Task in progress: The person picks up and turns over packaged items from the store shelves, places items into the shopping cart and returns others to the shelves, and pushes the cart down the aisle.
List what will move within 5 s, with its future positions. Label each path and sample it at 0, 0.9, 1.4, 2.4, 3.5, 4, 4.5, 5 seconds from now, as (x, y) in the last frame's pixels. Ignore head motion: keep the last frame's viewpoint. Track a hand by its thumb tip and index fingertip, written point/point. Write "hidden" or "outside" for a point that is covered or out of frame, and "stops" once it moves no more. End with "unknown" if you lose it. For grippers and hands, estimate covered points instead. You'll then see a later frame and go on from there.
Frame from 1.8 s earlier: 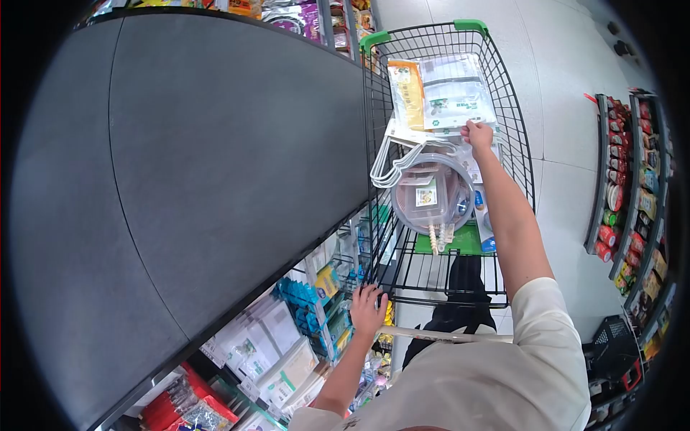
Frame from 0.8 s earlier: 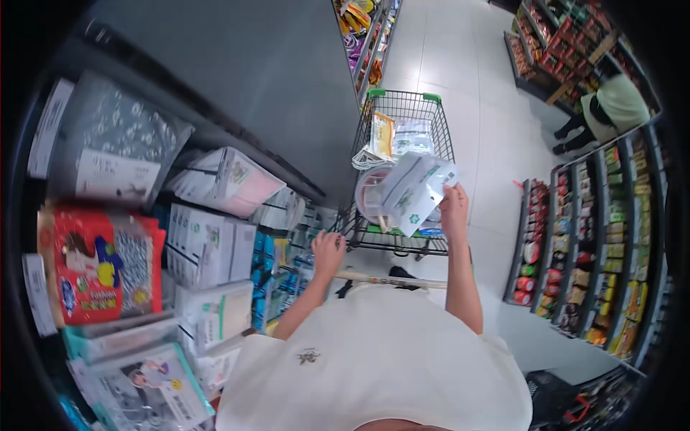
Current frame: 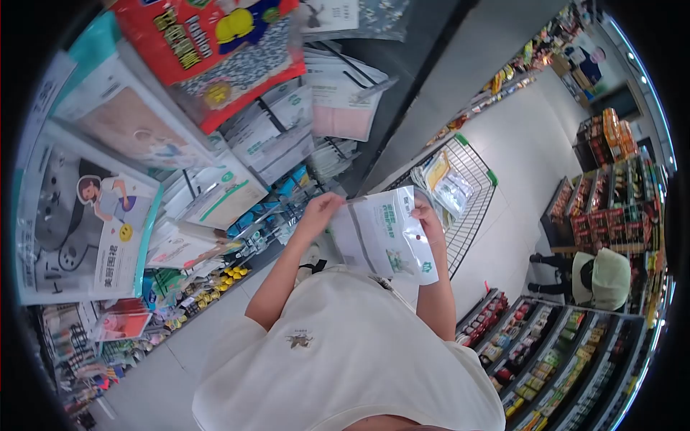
black wire shopping cart with green corners: (447, 210) (447, 210) (447, 210) (427, 214) (426, 218) (432, 221) (435, 214) (437, 210)
white laundry bag packet with green print: (383, 235) (302, 185) (295, 165) (284, 146) stops
left hand: (337, 196)/(343, 200) (268, 179)/(274, 178) (258, 169)/(266, 164) (302, 227)/(301, 227) (363, 198)/(364, 193) (371, 222)/(366, 216) stops
right hand: (417, 213)/(398, 204) (334, 179)/(343, 148) (315, 175)/(314, 142) (404, 255)/(406, 251) (411, 263)/(409, 263) (414, 264)/(412, 266) (456, 220)/(449, 219) (453, 214)/(447, 214)

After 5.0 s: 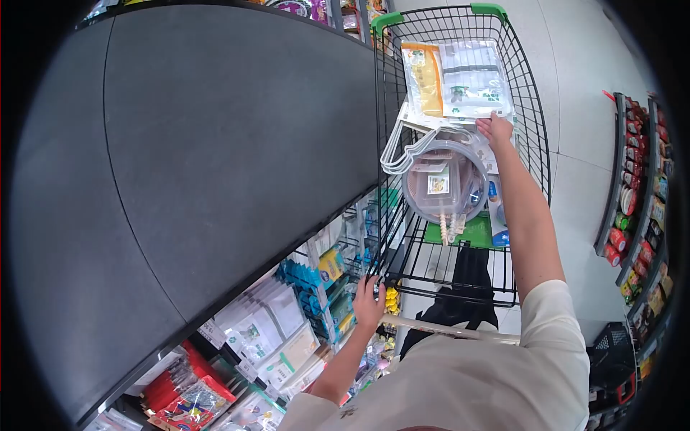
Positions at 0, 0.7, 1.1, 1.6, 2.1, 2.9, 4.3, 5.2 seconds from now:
black wire shopping cart with green corners: (455, 167) (463, 185) (459, 170) (459, 170) (459, 170) (459, 170) (459, 170) (468, 184)
white laundry bag packet with green print: (474, 82) (489, 204) (390, 334) (349, 365) (316, 353) (276, 340) (276, 331) (268, 328)
left hand: (381, 286)/(375, 277) (379, 293)/(373, 283) (361, 329)/(340, 314) (330, 381)/(329, 369) (289, 362)/(294, 353) (260, 360)/(260, 349) (281, 354)/(282, 344) (349, 312)/(353, 300)
right hand: (492, 111)/(486, 115) (511, 235)/(504, 225) (405, 362)/(400, 356) (332, 387)/(342, 380) (292, 369)/(272, 364) (279, 366)/(254, 366) (286, 358)/(262, 357) (476, 290)/(483, 286)

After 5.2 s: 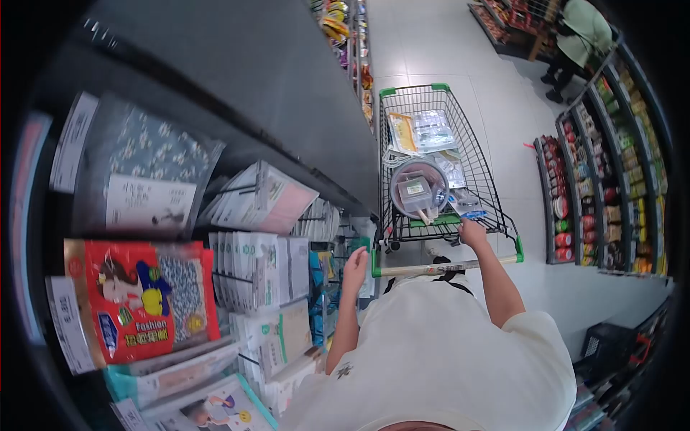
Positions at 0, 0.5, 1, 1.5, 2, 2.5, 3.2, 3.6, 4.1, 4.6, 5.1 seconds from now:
white laundry bag packet with green print: (433, 131) (433, 131) (433, 131) (436, 127) (441, 169) (432, 201) (373, 224) (361, 270) (331, 279) (311, 285) (307, 279)
white laundry bag packet with green print: hidden hidden hidden hidden (435, 164) (426, 195) stops
left hand: (365, 252)/(366, 246) (385, 236)/(381, 232) (386, 231)/(386, 226) (386, 234)/(385, 228) (387, 233)/(384, 230) (393, 233)/(392, 227) (392, 251)/(359, 229) (360, 282)/(353, 275) (326, 293)/(322, 285) (295, 300)/(296, 288) (282, 292)/(286, 279)
right hand: (460, 227)/(464, 226) (460, 212)/(464, 215) (445, 144)/(443, 151) (445, 136)/(442, 139) (456, 173)/(452, 173) (455, 212)/(455, 218) (408, 237)/(408, 234) (377, 268)/(374, 263) (335, 273)/(315, 268) (330, 284)/(298, 279) (311, 281)/(277, 274)

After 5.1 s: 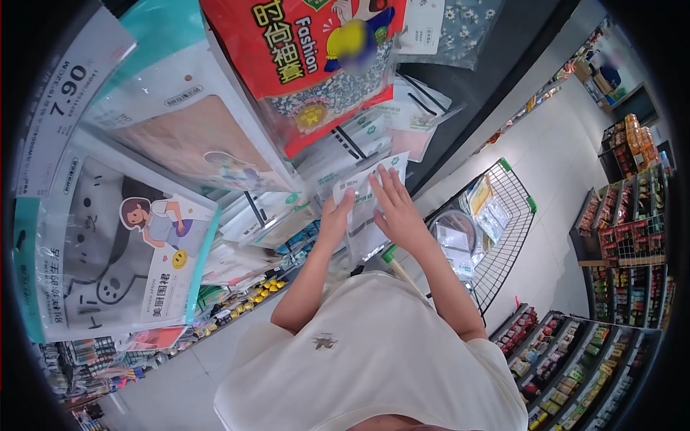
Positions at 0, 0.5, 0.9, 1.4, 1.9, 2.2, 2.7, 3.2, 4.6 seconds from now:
white laundry bag packet with green print: (369, 205) (364, 201) (359, 199) (354, 199) (353, 200) (352, 195) (353, 177) stops
white laundry bag packet with green print: (455, 250) (455, 250) (455, 250) (455, 250) (455, 250) (455, 250) (455, 250) (452, 255) (447, 218)
left hand: (349, 190)/(356, 185) (341, 183)/(344, 172) (327, 183)/(337, 175) (323, 182)/(337, 172) (323, 177)/(335, 169) (321, 178)/(333, 173) (314, 227)/(315, 216) (354, 248)/(353, 239) (400, 221)/(395, 193)
right hand: (380, 212)/(373, 176) (372, 200)/(371, 164) (368, 202)/(367, 167) (361, 204)/(358, 172) (352, 200)/(356, 171) (352, 199)/(353, 171) (386, 216)/(387, 188) (470, 280)/(473, 287) (477, 235)/(475, 234)

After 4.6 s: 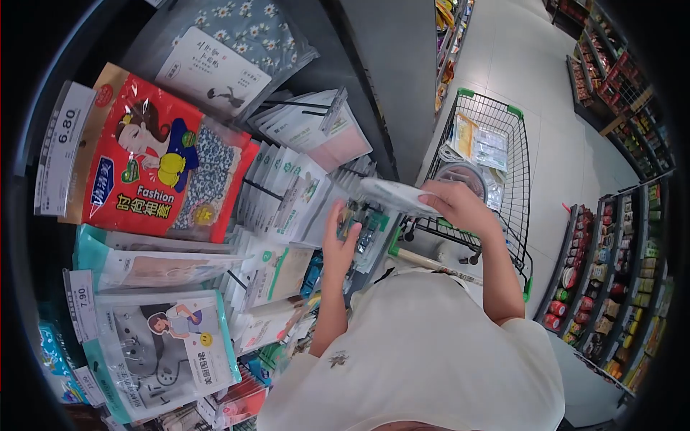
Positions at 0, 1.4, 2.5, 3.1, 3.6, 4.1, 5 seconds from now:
white laundry bag packet with green print: (397, 196) (310, 233) (309, 211) stops
white laundry bag packet with green print: (489, 149) (489, 149) (489, 149) (489, 149) (489, 149) (489, 149) (509, 159)
left hand: (358, 224)/(340, 203) (286, 230)/(288, 221) (294, 243)/(298, 235) (362, 243)/(361, 238) (420, 220)/(412, 207) stops
right hand: (425, 197)/(426, 196) (315, 231)/(295, 210) (340, 226)/(323, 200) (485, 237)/(489, 231) (488, 225)/(489, 227) (496, 167)/(491, 174) (513, 170)/(509, 171)

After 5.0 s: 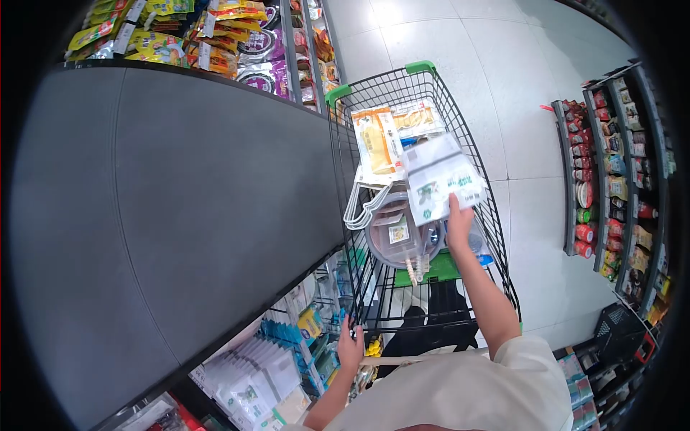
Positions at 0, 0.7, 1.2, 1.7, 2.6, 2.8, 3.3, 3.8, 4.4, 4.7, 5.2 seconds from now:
white laundry bag packet with green print: (442, 179) (455, 220) (464, 251) (393, 376) outside (312, 430) (270, 413) (265, 415) stops
stack of white laundry bag packets: (437, 172) (444, 208) (449, 205) (449, 205) hidden hidden hidden hidden hidden hidden hidden
left hand: (360, 328)/(346, 317) (361, 330)/(347, 319) (360, 332)/(346, 319) (366, 357)/(347, 345) (308, 430)/(295, 422) (293, 429)/(292, 419) (257, 421)/(252, 407) (246, 427)/(243, 413) stops
right hand: (453, 195)/(450, 193) (460, 245)/(455, 241) (476, 271)/(467, 275) (385, 376)/(390, 372) outside (289, 430)/(278, 428) (282, 419)/(256, 423) (274, 417)/(247, 419) (268, 416)/(246, 416) stops

